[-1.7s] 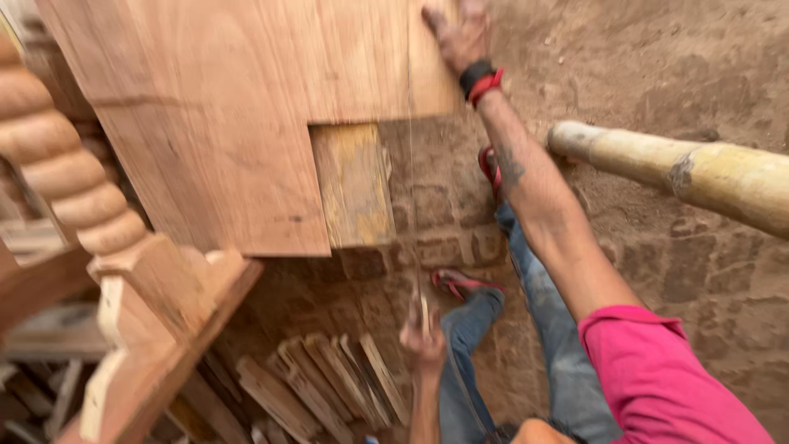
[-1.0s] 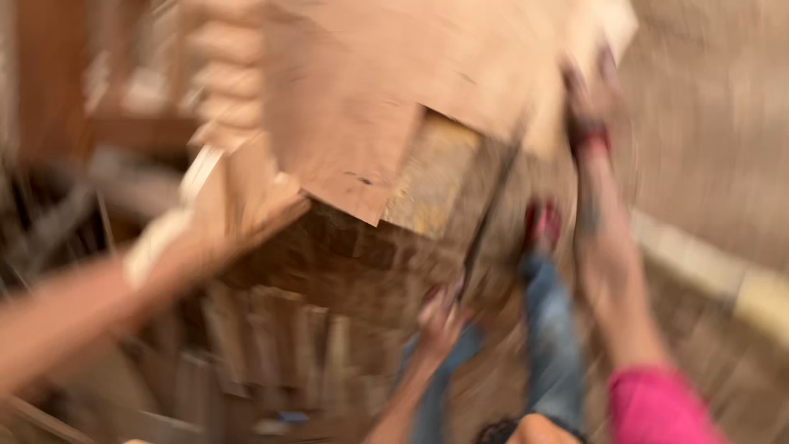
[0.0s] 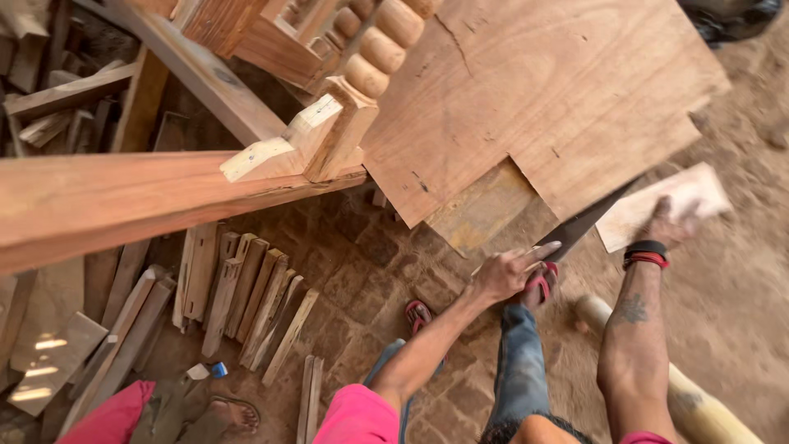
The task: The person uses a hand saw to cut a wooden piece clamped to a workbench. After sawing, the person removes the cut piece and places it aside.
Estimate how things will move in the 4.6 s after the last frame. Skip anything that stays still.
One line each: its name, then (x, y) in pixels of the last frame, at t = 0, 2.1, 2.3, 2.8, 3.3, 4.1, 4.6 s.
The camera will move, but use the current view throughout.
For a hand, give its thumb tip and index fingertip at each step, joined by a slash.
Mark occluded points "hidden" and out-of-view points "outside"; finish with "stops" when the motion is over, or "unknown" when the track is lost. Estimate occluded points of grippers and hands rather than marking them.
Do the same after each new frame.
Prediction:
hand saw with pale handle: (577, 226) (514, 255) (559, 77) (551, 43) stops
small rectangular plywood piece: (663, 206) outside outside outside (448, 256) (134, 269) outside
left hand: (538, 268)/(550, 242) (542, 345)/(521, 331) (598, 250)/(573, 183) (676, 157)/(662, 153) (461, 363)/(465, 353) (131, 299)/(141, 274) outside
right hand: (670, 165)/(722, 167) outside outside outside (414, 207)/(411, 238) (123, 272)/(145, 227) (41, 37)/(68, 14)

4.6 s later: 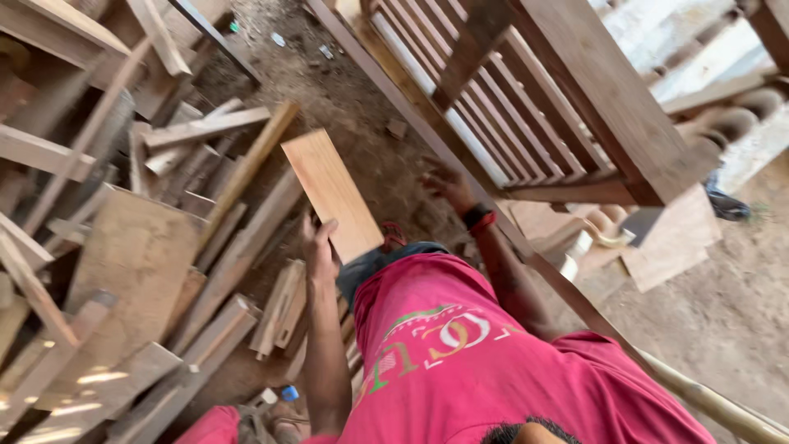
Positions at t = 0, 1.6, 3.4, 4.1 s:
small rectangular plywood piece: (333, 195) outside outside outside
left hand: (338, 222)/(324, 200) outside outside outside
right hand: (423, 177)/(421, 156) outside outside outside

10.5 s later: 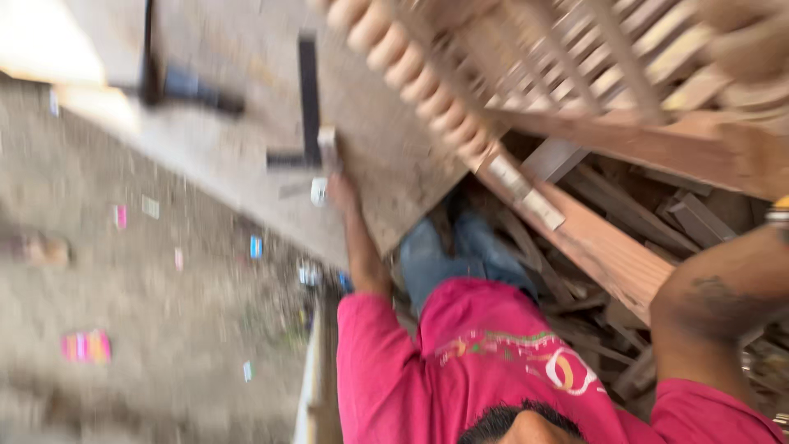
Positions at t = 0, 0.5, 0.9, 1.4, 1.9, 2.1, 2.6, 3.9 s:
small rectangular plywood piece: hidden outside outside outside outside outside (435, 2) (512, 321)
pencil: hidden (435, 206) outside outside hidden hidden (427, 106) hidden
left hand: (345, 159)/(338, 162) (461, 260)/(454, 253) outside outside unknown

